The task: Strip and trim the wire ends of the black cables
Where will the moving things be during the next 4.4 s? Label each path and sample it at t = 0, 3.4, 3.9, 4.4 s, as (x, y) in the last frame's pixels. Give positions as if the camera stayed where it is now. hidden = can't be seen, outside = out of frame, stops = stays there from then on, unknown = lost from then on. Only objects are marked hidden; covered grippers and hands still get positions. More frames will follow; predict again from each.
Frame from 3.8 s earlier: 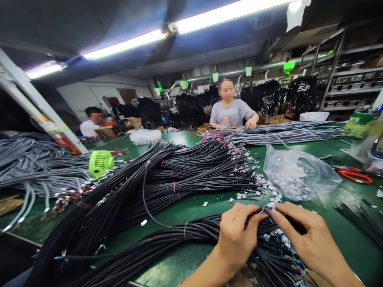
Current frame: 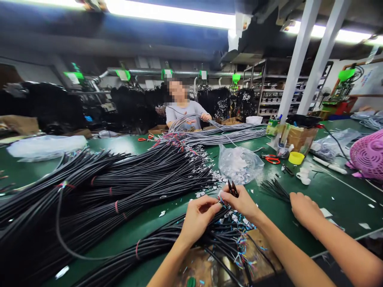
single black cable: (84, 257) hidden hidden (92, 258)

